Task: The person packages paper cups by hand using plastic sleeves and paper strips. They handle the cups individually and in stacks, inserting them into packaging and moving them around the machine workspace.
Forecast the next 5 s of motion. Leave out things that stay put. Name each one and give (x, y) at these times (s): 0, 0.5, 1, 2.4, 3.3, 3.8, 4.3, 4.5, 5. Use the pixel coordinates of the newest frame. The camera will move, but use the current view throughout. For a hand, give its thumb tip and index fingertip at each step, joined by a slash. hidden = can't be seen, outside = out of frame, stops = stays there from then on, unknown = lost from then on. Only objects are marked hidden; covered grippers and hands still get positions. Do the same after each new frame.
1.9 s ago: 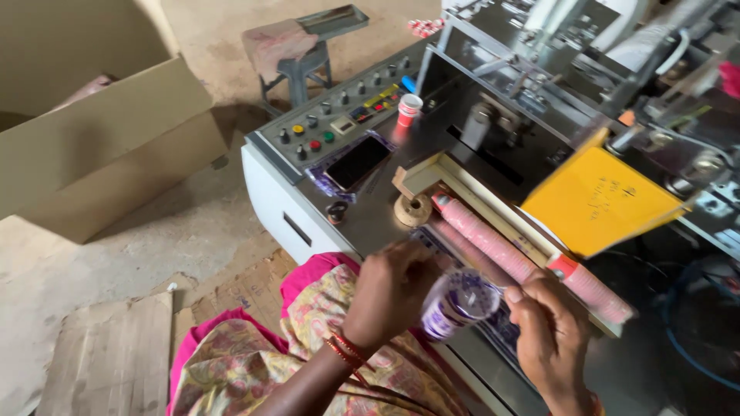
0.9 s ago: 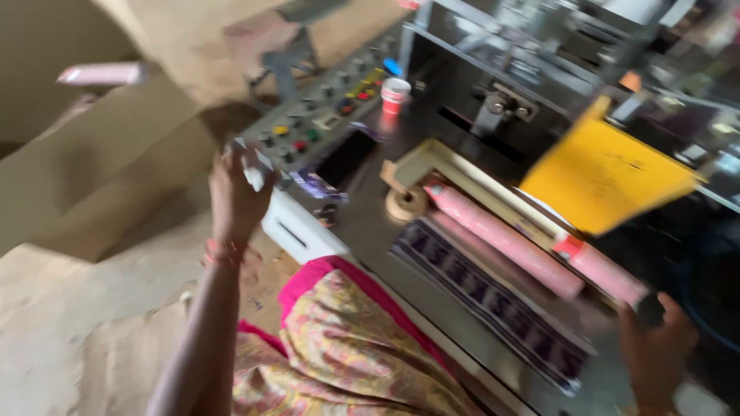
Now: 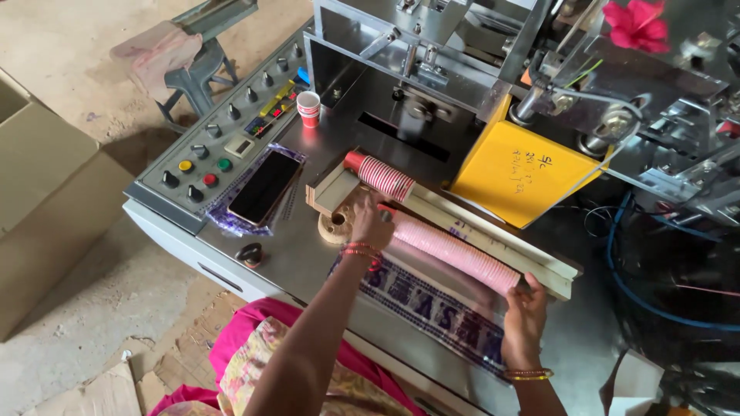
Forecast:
long stack of red paper cups: (451, 250) (471, 227) (472, 223) (441, 210) stops
purple-printed clear plastic sleeve: (428, 310) (428, 310) (428, 310) (428, 310) (397, 299) (395, 300) (397, 309) (403, 317) (422, 352)
left hand: (388, 225)/(381, 197) (382, 198)/(376, 171) (335, 212)/(311, 169) (352, 268)/(346, 253) (330, 284)/(320, 284) (363, 303)/(372, 339) (341, 286)/(350, 291) (334, 300)/(336, 303) (387, 331)/(365, 333)
right hand: (512, 293)/(530, 277) (531, 275)/(543, 264) (532, 269)/(544, 260) (509, 269)/(516, 262) (392, 314)/(392, 312) (403, 306)/(402, 308) (394, 321)/(395, 320) (390, 327)/(392, 324) (393, 322)/(397, 319)

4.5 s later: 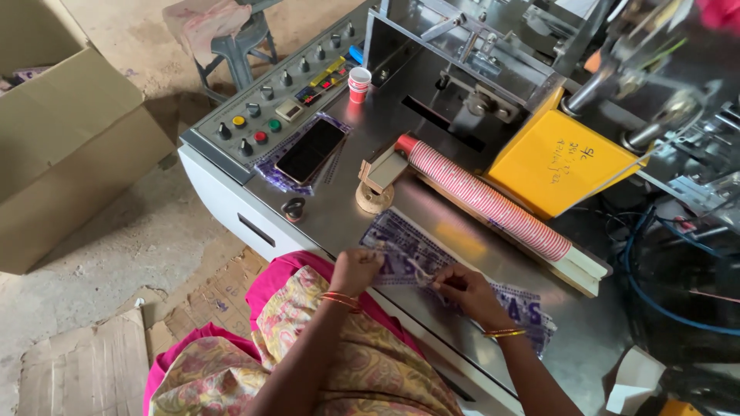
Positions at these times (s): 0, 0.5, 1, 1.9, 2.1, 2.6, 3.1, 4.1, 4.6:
long stack of red paper cups: (484, 196) (484, 196) (484, 196) (472, 190) (471, 189) (464, 182) (464, 182) (438, 198) (403, 258)
short stack of red paper cups: hidden hidden hidden hidden hidden (568, 247) (565, 244) (569, 262) (569, 262)
purple-printed clear plastic sleeve: (445, 283) (473, 306) (454, 297) (377, 242) (375, 239) (375, 236) (376, 238) (377, 239) (366, 230)
left hand: (382, 259)/(382, 263) (443, 282)/(422, 283) (406, 256)/(408, 256) (361, 252)/(368, 251) (362, 248)/(366, 251) (362, 244)/(366, 250) (361, 243)/(366, 250) (363, 249)/(367, 251) (368, 249)/(368, 244)
right hand: (436, 287)/(438, 286) (452, 274)/(454, 273) (433, 311)/(438, 316) (519, 237)/(536, 216) (512, 232)/(529, 210) (525, 229)/(537, 217) (535, 228)/(538, 223) (463, 213)/(441, 203) (388, 211)/(376, 195)

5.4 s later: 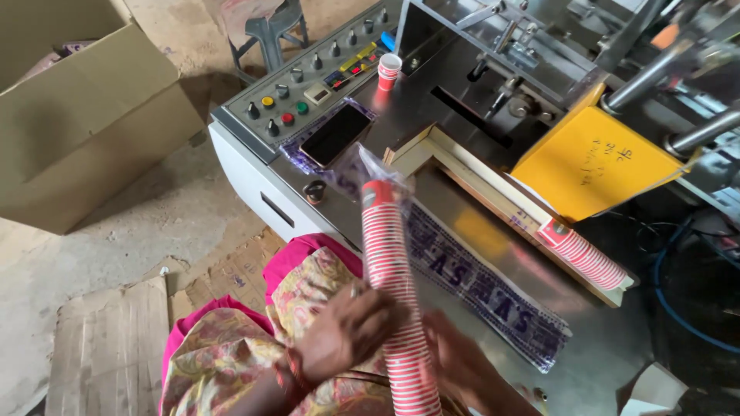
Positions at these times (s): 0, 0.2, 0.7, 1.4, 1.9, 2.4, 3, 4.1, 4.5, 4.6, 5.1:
long stack of red paper cups: (395, 300) (385, 326) (432, 256) (443, 249) (456, 277) (444, 282) (434, 273) (441, 277) (448, 283) (449, 280) (426, 259)
purple-printed clear plastic sleeve: (379, 237) (377, 299) (431, 258) (446, 243) (463, 273) (450, 276) (439, 270) (443, 271) (448, 279) (449, 278) (430, 255)
left hand: (391, 323)/(401, 306) (393, 349)/(401, 316) (456, 272)/(430, 200) (425, 241)/(446, 237) (468, 244)/(481, 245) (454, 240)/(465, 211) (448, 225)/(442, 244) (430, 227)/(427, 248) (443, 220)/(447, 251) (447, 222)/(449, 246) (428, 191)/(413, 199)
right hand: (417, 336)/(404, 304) (424, 353)/(425, 315) (465, 227)/(466, 219) (527, 204)/(525, 199) (508, 233)/(498, 219) (482, 222)/(468, 213) (476, 245)/(477, 234) (466, 254)/(472, 246) (458, 252)/(474, 255) (467, 247)/(480, 255) (490, 261)/(497, 277)

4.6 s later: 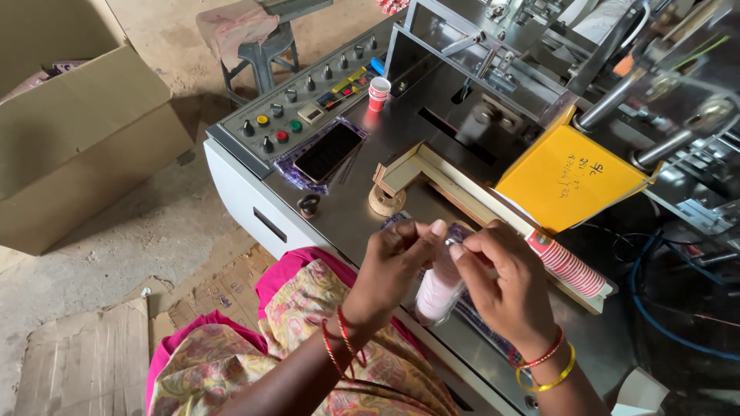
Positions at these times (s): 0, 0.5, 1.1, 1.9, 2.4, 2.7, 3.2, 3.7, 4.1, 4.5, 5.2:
long stack of red paper cups: (441, 284) (417, 265) (299, 203) hidden hidden hidden hidden hidden hidden hidden hidden
short stack of red paper cups: (568, 265) (568, 265) (568, 265) (485, 204) (449, 177) (449, 177) (449, 177) (449, 177) (449, 177) hidden hidden
long stack of red paper cups: hidden hidden hidden hidden outside outside outside outside (640, 237) (525, 221) (510, 213)
purple-printed clear plastic sleeve: (441, 281) (422, 260) (295, 197) hidden hidden hidden hidden hidden hidden hidden hidden
purple-printed clear plastic sleeve: (472, 314) (472, 314) (472, 314) (472, 314) (472, 314) (472, 314) (472, 314) (472, 314) (472, 314) (472, 314) (468, 290)
left hand: (438, 227)/(440, 251) (419, 199)/(405, 207) (272, 175)/(252, 147) (395, 252)/(390, 238) (385, 284)/(385, 280) (384, 271)/(383, 271) unknown
right hand: (457, 251)/(469, 258) (479, 264)/(485, 279) (515, 261)/(516, 264) (523, 252)/(548, 240) outside outside outside outside (557, 227)/(578, 219) (556, 258)/(566, 249) (426, 280)/(438, 269)

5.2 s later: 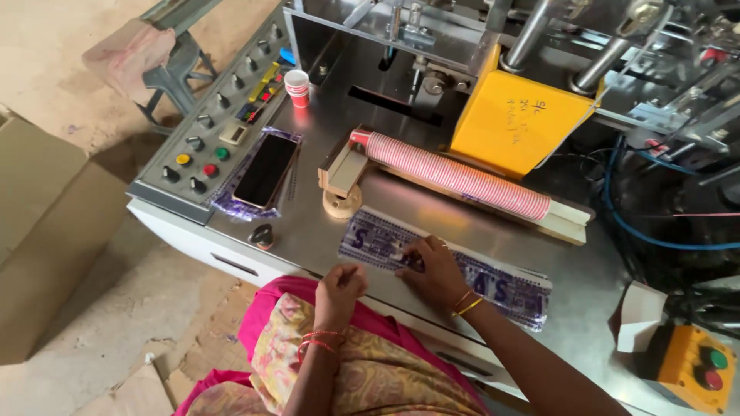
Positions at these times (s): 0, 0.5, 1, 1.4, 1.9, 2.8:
purple-printed clear plastic sleeve: (445, 268) (441, 270) (467, 283) (468, 297) (457, 307) (414, 303)
left hand: (360, 272)/(361, 270) (362, 263)/(367, 268) (405, 296)/(380, 305) (406, 299)/(378, 309) (374, 279)/(377, 273) (326, 261)/(328, 263)
right hand: (401, 273)/(410, 257) (422, 278)/(426, 270) (402, 279)/(410, 278) (407, 281)/(410, 285) (401, 304)/(408, 309) (485, 203)/(496, 180)

